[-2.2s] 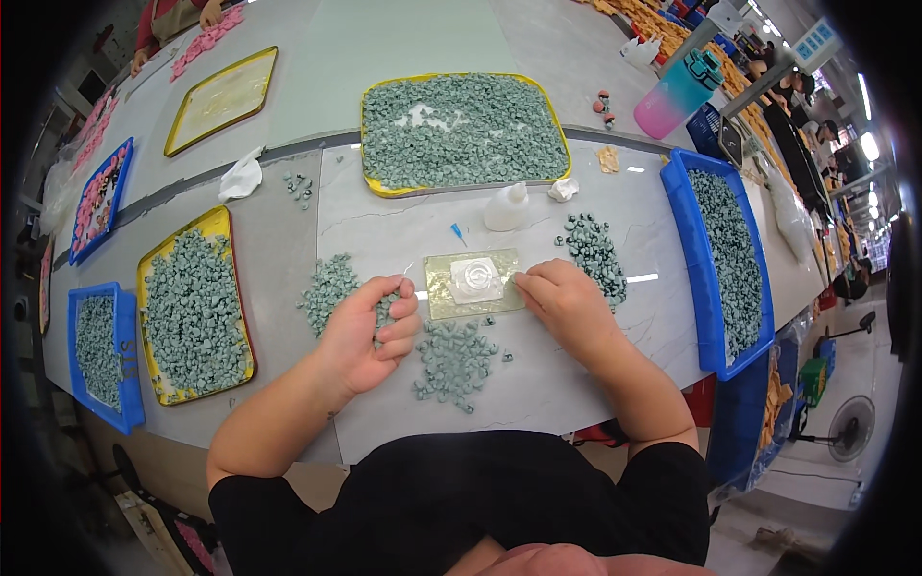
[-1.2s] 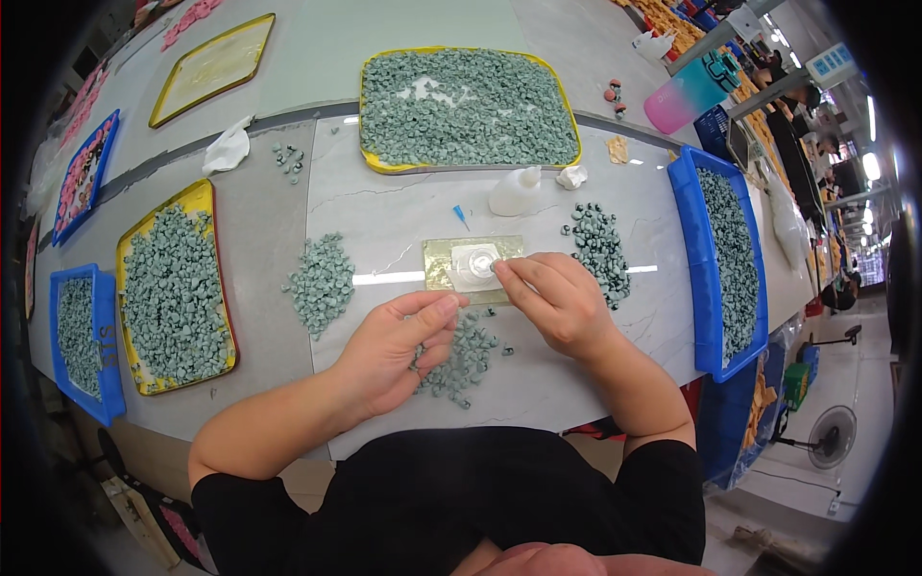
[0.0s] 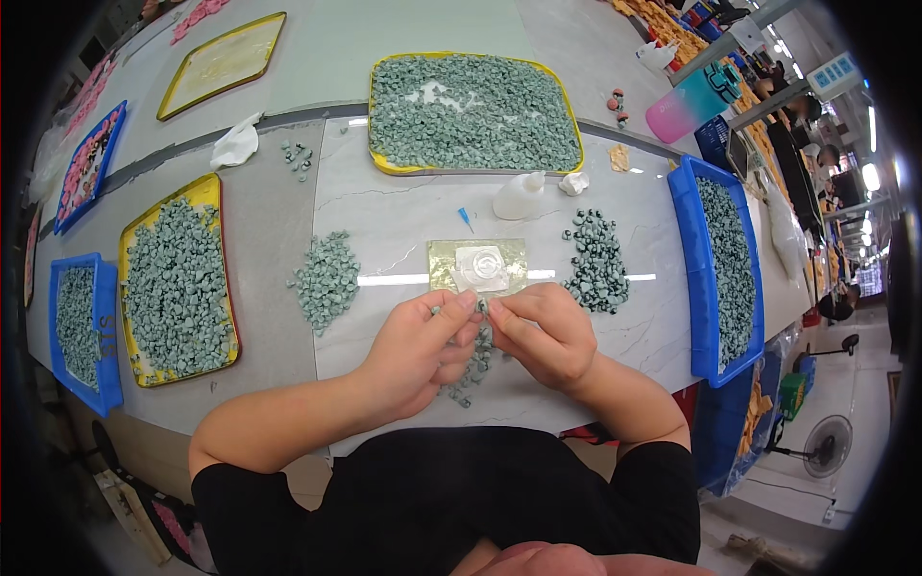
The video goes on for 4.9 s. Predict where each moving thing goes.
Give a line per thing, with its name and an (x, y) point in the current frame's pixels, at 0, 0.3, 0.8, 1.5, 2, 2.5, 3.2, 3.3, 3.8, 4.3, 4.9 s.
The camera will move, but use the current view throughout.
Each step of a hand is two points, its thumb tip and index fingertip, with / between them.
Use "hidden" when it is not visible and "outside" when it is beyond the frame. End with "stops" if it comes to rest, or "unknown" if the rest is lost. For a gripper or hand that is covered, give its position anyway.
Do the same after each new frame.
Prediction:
handful of pale green plastic pieces: (435, 311) (428, 328) (424, 338) (437, 318) (446, 319) (447, 328) (394, 295) (388, 290) (391, 293) (432, 335) (436, 326)
small dark green plastic piece: (483, 305) (475, 319) (496, 290) hidden hidden hidden hidden hidden hidden hidden hidden
small dark green plastic piece: hidden hidden hidden (563, 260) (505, 301) (478, 299) (442, 296) (431, 295) (438, 305) (478, 327) (506, 294)
left hand: (466, 295)/(469, 319) (462, 312)/(457, 332) (462, 321)/(454, 340) (470, 310)/(481, 314) (477, 309)/(495, 313) (463, 294)/(476, 310) (400, 246)/(421, 248) (406, 251)/(425, 251) (423, 271)/(435, 263) (466, 327)/(475, 331) (475, 326)/(488, 318)
right hand: (496, 329)/(495, 307) (486, 334)/(488, 321) (510, 314)/(506, 300) (570, 271)/(568, 256) (522, 308)/(512, 290) (521, 309)/(515, 295) (492, 335)/(463, 311) (479, 337)/(449, 311) (464, 341)/(446, 315) (497, 330)/(492, 313) (518, 312)/(515, 295)

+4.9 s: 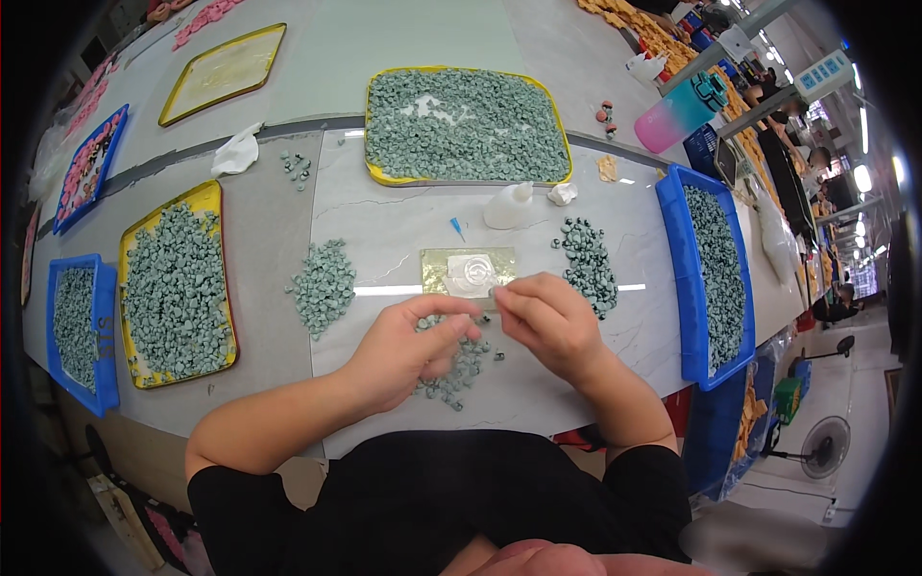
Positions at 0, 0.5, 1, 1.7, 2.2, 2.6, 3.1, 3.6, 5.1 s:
handful of pale green plastic pieces: (428, 323) (414, 310) (407, 302) (403, 317) (400, 329) (413, 336) (414, 328) (415, 319) hidden
small dark green plastic piece: (493, 292) (480, 271) (480, 276) (451, 311) (441, 319) (518, 241) hidden hidden hidden
small dark green plastic piece: hidden hidden hidden hidden hidden hidden (537, 237) (460, 316) (465, 298)
left hand: (464, 322)/(476, 315) (445, 306)/(455, 307) (432, 293)/(434, 310) (440, 293)/(436, 332) (430, 312)/(426, 332) (440, 318)/(435, 351) (431, 306)/(443, 316) (448, 310)/(458, 317) (418, 285)/(418, 333)
right hand: (505, 310)/(500, 293) (504, 298)/(488, 273) (489, 288)/(491, 279) (465, 326)/(464, 316) (452, 334)/(444, 323) (529, 266)/(521, 248) (546, 251)/(539, 236) (477, 327)/(470, 310) (473, 318)/(471, 302)

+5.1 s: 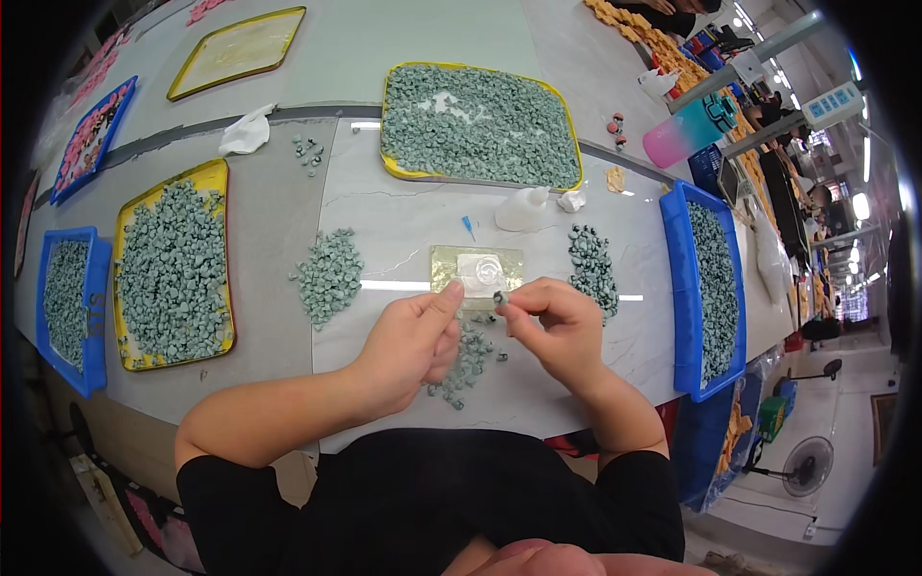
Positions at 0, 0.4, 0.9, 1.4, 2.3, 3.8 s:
handful of pale green plastic pieces: hidden hidden (430, 326) (434, 323) hidden (452, 318)
small dark green plastic piece: (498, 298) (476, 314) (469, 324) (476, 320) hidden hidden
left hand: (455, 283)/(452, 331) (462, 289)/(456, 335) (460, 298)/(461, 335) (468, 296)/(467, 333) (480, 304)/(472, 341) (488, 312)/(489, 321)
right hand: (504, 319)/(505, 303) (489, 338)/(485, 319) (477, 341)/(474, 324) (484, 331)/(482, 311) (518, 317)/(512, 300) (515, 330)/(513, 312)

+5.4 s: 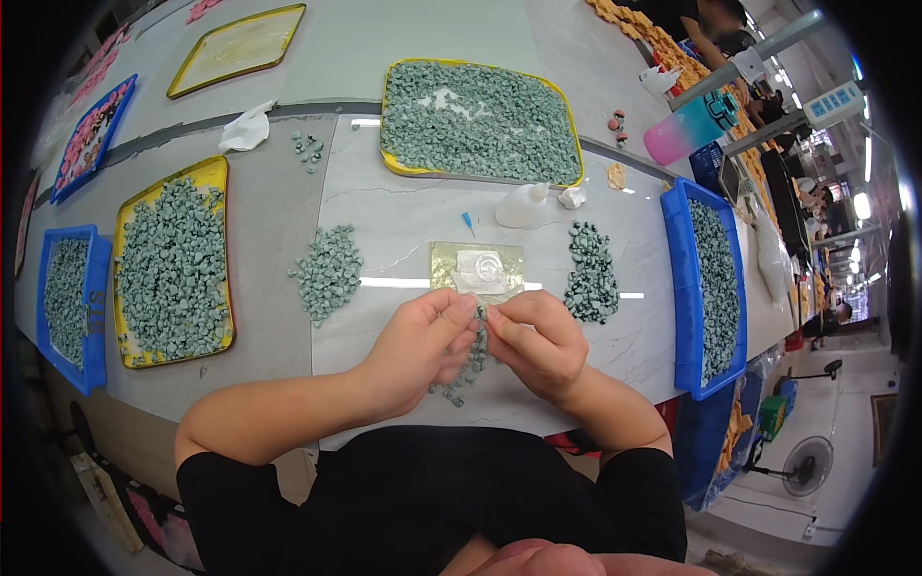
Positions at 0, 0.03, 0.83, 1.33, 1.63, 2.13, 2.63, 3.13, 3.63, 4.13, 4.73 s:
handful of pale green plastic pieces: hidden hidden hidden (460, 329) (459, 329) (454, 329) (454, 329) (449, 321) (443, 307) hidden hidden
small dark green plastic piece: hidden hidden (543, 311) (523, 313) (498, 331) (502, 324) (517, 291) (505, 272) (518, 285) (507, 302) (492, 320)
left hand: (469, 299)/(468, 322) (470, 301)/(468, 322) (463, 303)/(456, 333) (493, 321)/(498, 335) (492, 319)/(498, 336) (493, 318)/(496, 336) (491, 324)/(503, 333) (482, 320)/(490, 319) (475, 300)/(481, 295) (478, 294)/(479, 331) (479, 304)/(482, 343)
right hand: (493, 327)/(494, 318) (491, 327)/(493, 319) (553, 311)/(548, 300) (531, 327)/(529, 309) (502, 344)/(508, 323) (509, 332)/(514, 314) (525, 314)/(520, 300) (522, 297)/(514, 275) (530, 288)/(523, 289) (517, 311)/(519, 295) (495, 333)/(501, 324)

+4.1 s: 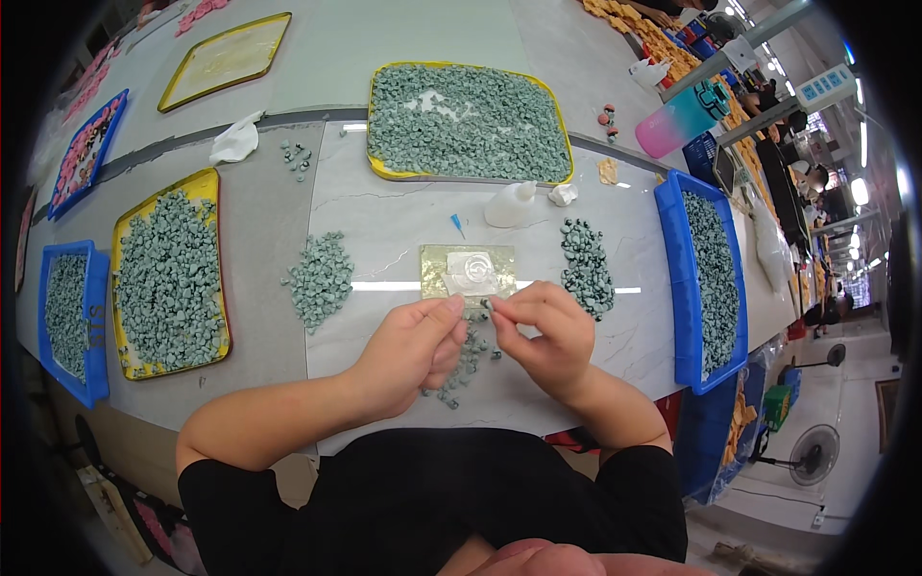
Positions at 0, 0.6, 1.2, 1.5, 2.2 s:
handful of pale green plastic pieces: hidden hidden hidden (453, 343) (476, 352)
small dark green plastic piece: (486, 304) (469, 323) (481, 316) (494, 321) (513, 313)
left hand: (455, 297)/(457, 334) (455, 306)/(460, 346) (470, 322)/(479, 349) (485, 331)/(492, 352) (498, 304)/(495, 340)
right hand: (496, 312)/(496, 296) (474, 335)/(478, 326) (488, 326)/(492, 312) (499, 332)/(501, 316) (519, 325)/(522, 306)

